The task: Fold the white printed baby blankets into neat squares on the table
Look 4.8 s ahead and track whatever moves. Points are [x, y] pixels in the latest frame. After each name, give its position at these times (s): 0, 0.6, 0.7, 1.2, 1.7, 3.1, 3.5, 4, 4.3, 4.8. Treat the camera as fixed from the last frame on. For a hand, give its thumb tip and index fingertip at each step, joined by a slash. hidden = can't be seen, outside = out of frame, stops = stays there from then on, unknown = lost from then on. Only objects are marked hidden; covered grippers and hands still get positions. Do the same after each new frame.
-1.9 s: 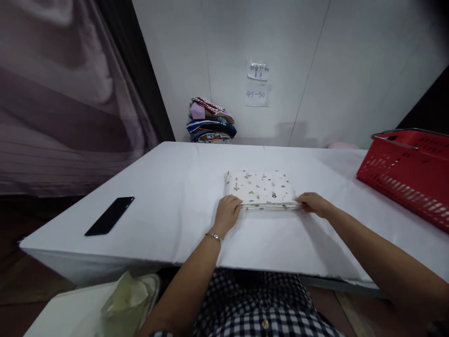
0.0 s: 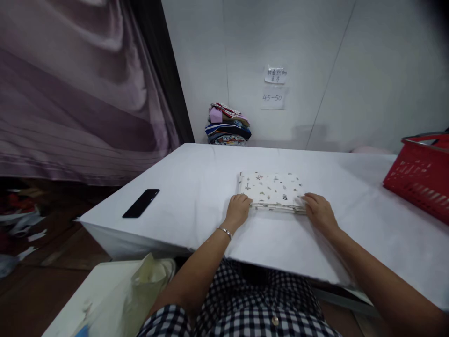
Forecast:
left hand: [246, 204]/[253, 203] [255, 202]/[263, 199] [257, 201]/[264, 200] [259, 203]/[262, 203] [263, 209]/[263, 204] [246, 206]/[252, 202] [267, 210]/[270, 198] stops
right hand: [305, 205]/[301, 199] [289, 208]/[282, 203] [290, 207]/[281, 202] [292, 209]/[282, 203] [289, 211]/[282, 203] [296, 211]/[288, 204] [296, 211]/[288, 202] [269, 201]/[268, 190] [285, 186]/[282, 185] [297, 185]/[299, 188]

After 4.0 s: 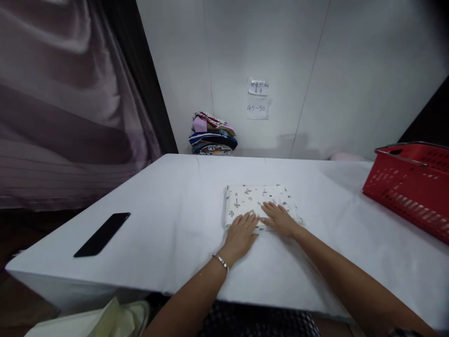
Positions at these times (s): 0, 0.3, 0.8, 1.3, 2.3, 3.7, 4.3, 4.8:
left hand: [256, 234]/[259, 219] [257, 234]/[259, 218] [256, 234]/[260, 217] [256, 234]/[260, 217] [239, 224]/[251, 217] [246, 229]/[250, 225] [251, 235]/[252, 228] [253, 234]/[252, 229]
right hand: [259, 220]/[257, 207] [275, 202]/[272, 200] [286, 199]/[289, 202] [289, 200]/[293, 206] [289, 217]/[294, 206] [289, 219]/[284, 216] [284, 225]/[281, 211] [284, 223]/[280, 209]

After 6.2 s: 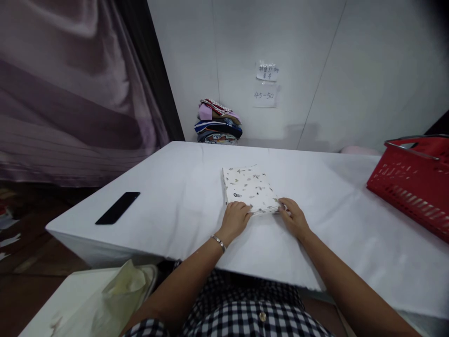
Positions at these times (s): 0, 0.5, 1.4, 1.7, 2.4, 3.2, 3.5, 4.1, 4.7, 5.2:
left hand: [251, 213]/[251, 211] [249, 210]/[252, 212] [244, 217]/[245, 219] [226, 209]/[229, 211] [232, 218]/[228, 218] [231, 222]/[229, 220] [230, 221]/[229, 220] [229, 221]/[229, 218] [229, 222]/[227, 215] [229, 221]/[227, 214]
right hand: [281, 210]/[278, 200] [280, 209]/[277, 205] [279, 214]/[274, 207] [260, 217]/[254, 208] [234, 217]/[232, 216] [234, 220]/[231, 217] [236, 217]/[233, 217] [234, 218]/[233, 218] [234, 222]/[231, 218] [232, 223]/[229, 217]

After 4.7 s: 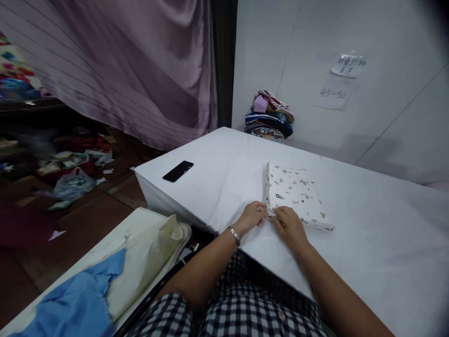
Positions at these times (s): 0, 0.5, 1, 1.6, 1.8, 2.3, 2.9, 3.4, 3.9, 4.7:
left hand: [267, 215]/[266, 208] [269, 214]/[267, 207] [269, 212]/[265, 206] [269, 214]/[266, 205] [284, 224]/[278, 213] [283, 220]/[281, 211] [269, 173]/[272, 169] [265, 171]/[269, 169] [281, 170]/[281, 164] [265, 184]/[263, 183]
right hand: [274, 217]/[271, 212] [272, 218]/[269, 211] [283, 220]/[279, 215] [317, 213]/[325, 206] [329, 210]/[335, 203] [288, 226]/[285, 209] [287, 230]/[283, 212] [287, 228]/[280, 215] [287, 227]/[279, 216] [324, 246]/[311, 233]

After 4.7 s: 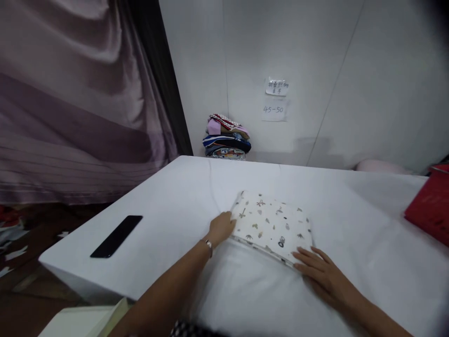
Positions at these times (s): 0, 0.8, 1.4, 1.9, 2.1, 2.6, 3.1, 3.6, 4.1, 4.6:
folded white printed baby blanket: [272, 227] [269, 228] [269, 228] [271, 227] [271, 228] [267, 225] [263, 229] stops
left hand: [234, 218]/[232, 216] [254, 229]/[251, 214] unknown
right hand: [306, 277]/[291, 267] [281, 222]/[284, 212] [261, 221]/[264, 207] [286, 266]/[279, 244] [301, 268]/[290, 251] [301, 258]/[294, 242] [293, 275]/[288, 255] [295, 274]/[291, 253] [293, 274]/[289, 252] [291, 266]/[286, 256]

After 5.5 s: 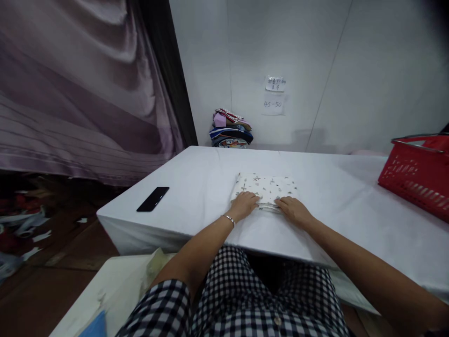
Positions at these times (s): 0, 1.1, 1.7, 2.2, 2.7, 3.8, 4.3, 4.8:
left hand: [257, 205]/[261, 201] [251, 205]/[256, 205] [234, 205]/[240, 202] [230, 203]/[237, 198] [240, 201]/[242, 198] [256, 208]/[254, 207] [253, 198]/[249, 191] [246, 181]/[242, 185]
right hand: [281, 206]/[273, 203] [283, 212]/[274, 206] [284, 214]/[274, 208] [284, 214]/[275, 208] [283, 214]/[274, 208] [292, 212]/[289, 201] [277, 203]/[274, 196] [284, 182]/[288, 182]

